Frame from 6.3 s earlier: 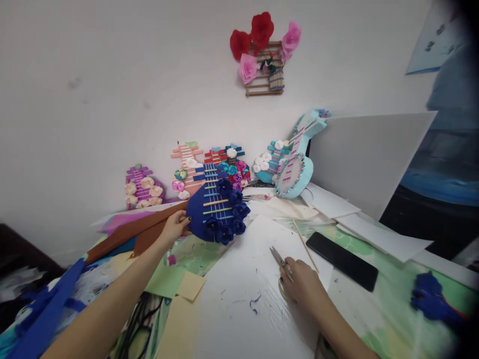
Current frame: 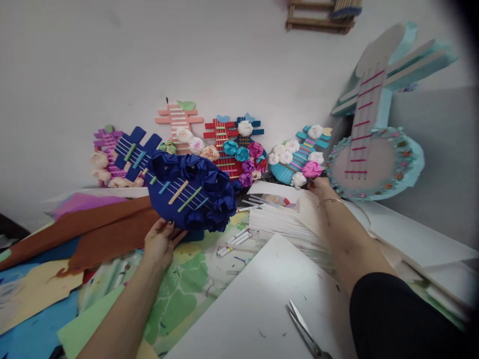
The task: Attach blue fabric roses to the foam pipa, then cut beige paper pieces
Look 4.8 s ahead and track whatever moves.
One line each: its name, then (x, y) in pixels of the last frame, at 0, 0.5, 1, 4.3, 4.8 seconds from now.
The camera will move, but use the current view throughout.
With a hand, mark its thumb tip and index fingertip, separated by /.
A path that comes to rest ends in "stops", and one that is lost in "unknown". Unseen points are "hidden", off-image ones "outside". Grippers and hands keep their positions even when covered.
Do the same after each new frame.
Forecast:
dark blue foam pipa with blue roses: (183, 189) (182, 189) (187, 189) (281, 163) (281, 163)
teal foam pipa with white roses: hidden (292, 155) (305, 153) stops
left hand: (175, 221)/(171, 219) (177, 222)/(173, 218) (178, 222)/(174, 218) (230, 228)/(234, 218) unknown

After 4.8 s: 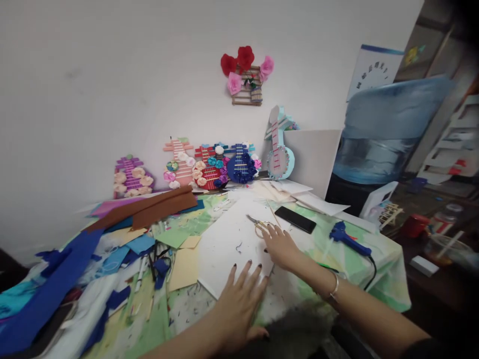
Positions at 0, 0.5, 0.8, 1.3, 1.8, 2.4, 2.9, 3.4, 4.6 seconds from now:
gold-handled scissors: (258, 225) (258, 225) (258, 225) (255, 224) (254, 222) (264, 217) (275, 229) stops
white foam board: (234, 244) (234, 244) (234, 244) (234, 244) (234, 244) (231, 248) (232, 256) hidden (218, 292)
long beige paper strip: (263, 190) (263, 190) (263, 190) (263, 190) (263, 190) (263, 190) (263, 189) (265, 185) (240, 237)
pale yellow paper rectangle: (185, 268) (185, 268) (185, 268) (179, 252) (152, 243) (153, 249) stops
green utility knife: (328, 267) (316, 267) (320, 258) (316, 254) stops
left hand: (269, 335)/(266, 278) (238, 325)/(245, 280) (234, 321)/(243, 277) (201, 265)/(202, 247) (166, 251)/(167, 248) (190, 250)/(184, 247) (192, 242)/(185, 252) unknown
right hand: (272, 249)/(264, 231) (293, 260)/(284, 251) (298, 251)/(286, 242) (263, 237)/(260, 230) (263, 229)/(257, 226) (268, 226)/(266, 221) (267, 206)/(269, 201) (269, 185)/(270, 180) (244, 230)/(245, 203)

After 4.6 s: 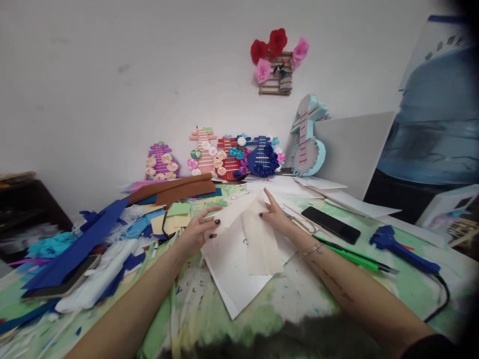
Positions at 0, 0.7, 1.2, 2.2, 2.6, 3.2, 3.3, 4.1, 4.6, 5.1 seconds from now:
long beige paper strip: (256, 229) (247, 236) (247, 233) (242, 241) (248, 246) (247, 245) (248, 246) (245, 235) (243, 230) (243, 229)
left hand: (222, 221)/(221, 208) (227, 212)/(227, 210) (217, 174)/(216, 176) (234, 226)/(224, 213) (242, 240)/(241, 219) (240, 225)/(237, 212) (240, 226)/(235, 211) (239, 227)/(223, 203) (240, 231)/(238, 217) (238, 233)/(236, 216)
right hand: (262, 217)/(265, 190) (257, 222)/(254, 208) (252, 228)/(247, 215) (253, 221)/(250, 212) (251, 229)/(244, 216) (249, 228)/(243, 205) (249, 227)/(242, 209) (246, 225)/(244, 220) (246, 228)/(247, 221) (247, 227)/(250, 219)

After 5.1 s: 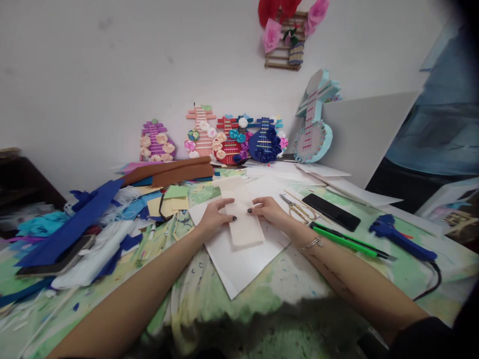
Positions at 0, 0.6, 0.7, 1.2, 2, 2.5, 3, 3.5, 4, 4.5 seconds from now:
long beige paper strip: (242, 213) (240, 208) (240, 209) (240, 207) (244, 224) stops
light green paper piece: (177, 191) (177, 191) (177, 191) (177, 191) (177, 191) (177, 191) (179, 193) (167, 179) (188, 201) (188, 201)
left hand: (238, 217)/(236, 201) (237, 220)/(232, 197) (238, 221)/(232, 197) (238, 221)/(231, 200) (245, 237)/(248, 223) unknown
right hand: (246, 212)/(250, 204) (248, 214)/(250, 205) (249, 213)/(250, 205) (251, 217)/(249, 207) (326, 206)/(323, 206) (319, 233)/(315, 226) (316, 230)/(314, 225) (314, 229)/(313, 224) (314, 229)/(311, 220) (314, 230)/(311, 221)

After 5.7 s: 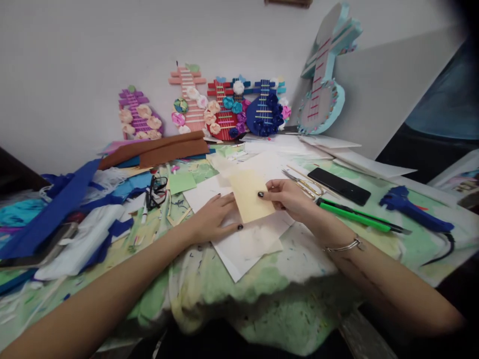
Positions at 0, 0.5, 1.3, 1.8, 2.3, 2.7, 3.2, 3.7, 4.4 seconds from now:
pale yellow paper rectangle: (251, 194) (250, 212) (251, 220) (251, 222) stops
left hand: (239, 227)/(248, 205) (235, 222)/(237, 199) (230, 220)/(237, 198) (236, 224)/(237, 199) unknown
right hand: (258, 195)/(265, 193) (261, 217)/(261, 210) (263, 219)/(271, 218) (263, 221)/(271, 220) stops

